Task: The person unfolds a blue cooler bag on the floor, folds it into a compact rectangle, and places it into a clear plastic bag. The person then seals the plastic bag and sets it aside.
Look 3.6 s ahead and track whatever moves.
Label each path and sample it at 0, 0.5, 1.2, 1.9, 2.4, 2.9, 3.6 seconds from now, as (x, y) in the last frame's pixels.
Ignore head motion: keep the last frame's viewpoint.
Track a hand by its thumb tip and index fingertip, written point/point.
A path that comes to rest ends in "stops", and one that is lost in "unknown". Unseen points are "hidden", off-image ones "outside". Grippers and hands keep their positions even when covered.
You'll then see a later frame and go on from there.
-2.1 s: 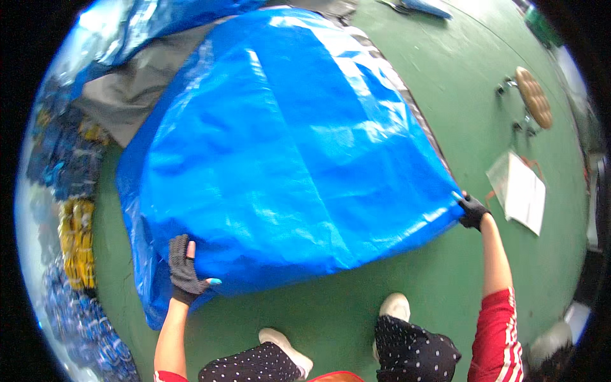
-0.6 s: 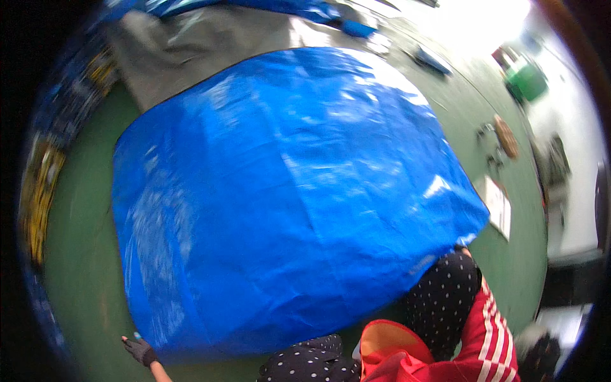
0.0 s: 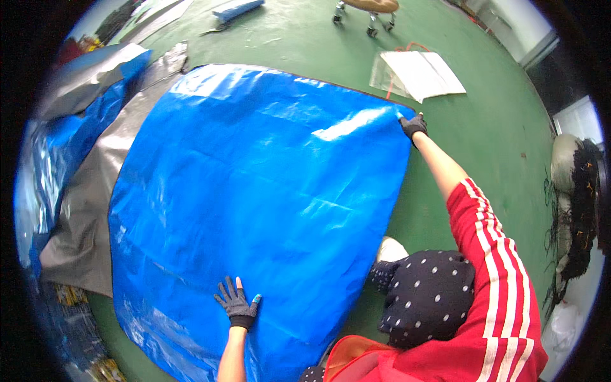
blue cooler bag: (253, 210) (248, 209) (227, 287) (220, 316) (219, 298) (238, 325) (260, 290)
left hand: (258, 298)/(234, 279) (279, 311)/(250, 301) outside/(279, 381) outside outside outside (184, 357)/(175, 349)
right hand: (397, 117)/(421, 115) (394, 143)/(391, 118) (385, 195)/(368, 205) (395, 151)/(391, 152) (378, 176)/(369, 173) (434, 170)/(419, 167) (258, 170)/(258, 160)

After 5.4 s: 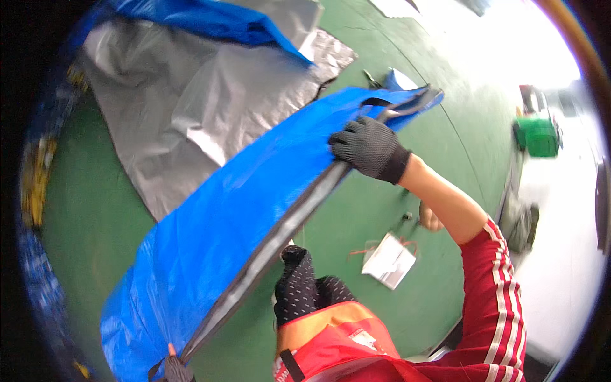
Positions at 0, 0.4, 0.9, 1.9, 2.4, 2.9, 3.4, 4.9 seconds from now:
blue cooler bag: (243, 224) (306, 200) (323, 220) (328, 212) (336, 203) (333, 236) (334, 248) (349, 190)
left hand: (179, 353)/(169, 342) (288, 336)/(278, 322) (344, 300)/(338, 293) (331, 232)/(323, 222) (361, 225)/(364, 214) (340, 318)/(338, 308) (341, 333)/(333, 331) (341, 263)/(327, 261)
right hand: (343, 155)/(338, 152) (367, 167)/(362, 166) (383, 177)/(375, 177) (380, 196)/(370, 201) (331, 179)/(324, 174) (330, 158)/(325, 148) (334, 147)/(327, 137) (404, 132)/(401, 127)

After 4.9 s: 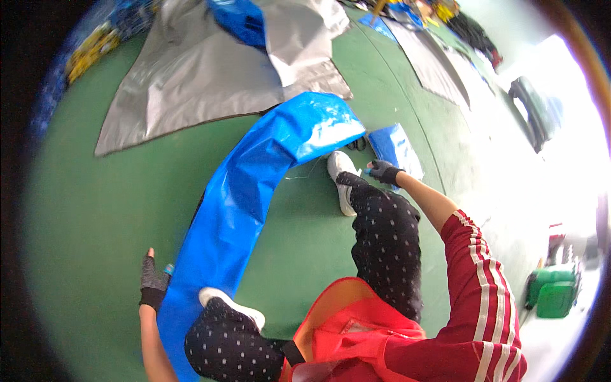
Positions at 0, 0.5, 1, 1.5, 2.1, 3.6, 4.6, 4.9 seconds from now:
blue cooler bag: (239, 196) (273, 167) (312, 153) (295, 146) (292, 155) (263, 214) (219, 298) (223, 291)
left hand: (166, 267)/(151, 247) (228, 161)/(237, 181) (317, 165)/(311, 173) (274, 149)/(284, 165) (255, 173)/(243, 168) (215, 239)/(199, 233) (174, 346)/(185, 341) (186, 338)/(187, 336)
right hand: (364, 168)/(365, 164) (362, 138)/(345, 146) (359, 120)/(354, 118) (341, 99)/(343, 101) (344, 98)/(347, 99) (337, 146)/(340, 145) (242, 318)/(229, 318) (280, 283)/(271, 276)

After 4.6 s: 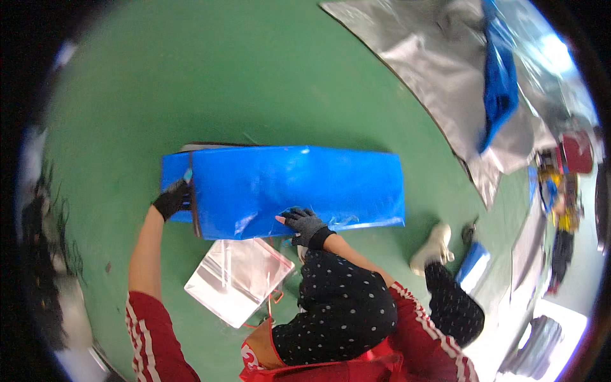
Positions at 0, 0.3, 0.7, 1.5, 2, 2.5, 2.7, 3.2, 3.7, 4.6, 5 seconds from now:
blue cooler bag: (286, 191) (295, 190) (285, 192) (353, 191) (353, 190) (346, 180) (340, 174) (327, 170) (328, 167) (331, 165) (354, 168)
thin light green string: (349, 255) (349, 255) (349, 255) (349, 255) (349, 255) (349, 255) (349, 255) (327, 188) (286, 211) (312, 168) (296, 178)
left hand: (185, 171)/(196, 181) (203, 180)/(199, 179) (161, 191)/(157, 193) (262, 134)/(254, 131) (262, 136)/(254, 129) (265, 141)/(260, 132) (270, 142)/(262, 136) (330, 178)/(327, 156) (278, 171)/(251, 179) (335, 158)/(331, 138) (333, 155)/(330, 140)
right hand: (292, 233)/(281, 218) (350, 244)/(351, 231) (353, 203)/(356, 195) (390, 251)/(392, 249) (406, 201)/(422, 194) (410, 181)/(428, 183) (344, 167)/(362, 147) (279, 137)/(267, 124) (285, 126)/(270, 124) (276, 120)/(272, 118) (341, 153)/(341, 150)

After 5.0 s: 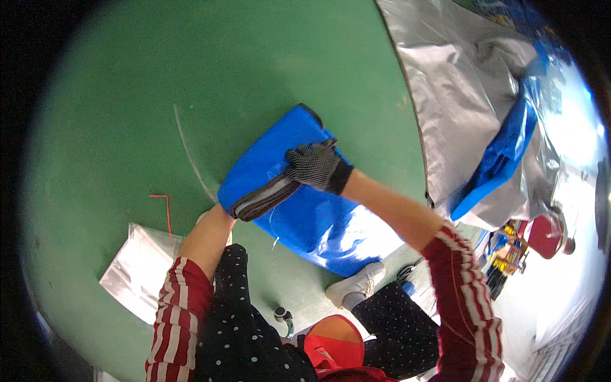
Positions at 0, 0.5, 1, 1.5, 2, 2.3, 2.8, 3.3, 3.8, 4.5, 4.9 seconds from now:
blue cooler bag: (305, 196) (313, 200) (316, 215) (315, 202) (314, 204) (317, 200) (328, 213) (342, 220) (318, 194) (308, 191) (322, 202)
thin light green string: (225, 175) (190, 199) stops
left hand: (283, 162)/(287, 139) (171, 185)/(158, 163) (305, 184)/(308, 154) (272, 232)/(266, 228) (270, 215)/(268, 199) (275, 221)/(276, 206) (321, 223)/(340, 200) (361, 229)/(373, 211) (308, 292)/(306, 282) (301, 246)/(323, 234) (314, 214)/(320, 182)
right hand: (294, 173)/(295, 164) (275, 162)/(274, 152) (283, 153)/(282, 150) (299, 175)/(297, 173) (282, 169)/(281, 139) (276, 157)/(281, 120) (373, 239)/(399, 234) (381, 262)/(377, 259) (309, 211)/(310, 212) (360, 196)/(366, 193) (343, 200)/(352, 181)

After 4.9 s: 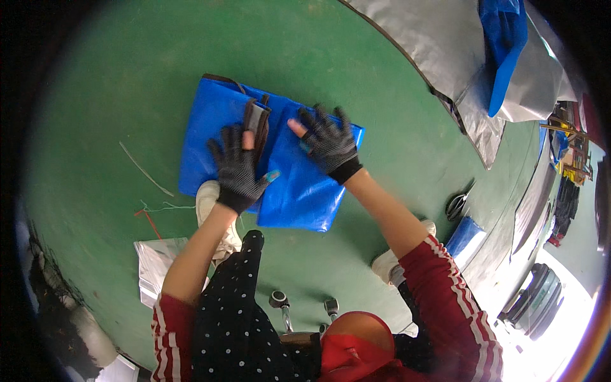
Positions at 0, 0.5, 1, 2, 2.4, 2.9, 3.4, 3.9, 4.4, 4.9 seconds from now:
blue cooler bag: (272, 153) (269, 157) (228, 144) (272, 93) hidden hidden outside (301, 361) (472, 255) (461, 279)
clear plastic bag: (158, 267) (158, 267) (158, 267) (158, 267) (158, 267) (158, 267) (158, 267) (158, 267) (178, 271) (145, 278)
left hand: (273, 170)/(250, 133) (274, 147)/(267, 115) (194, 163)/(194, 153) (230, 148)/(221, 132) unknown
right hand: (305, 140)/(299, 112) (310, 169)/(315, 157) (192, 144)/(199, 132) (263, 85)/(303, 76) (545, 361)/(568, 288) unknown

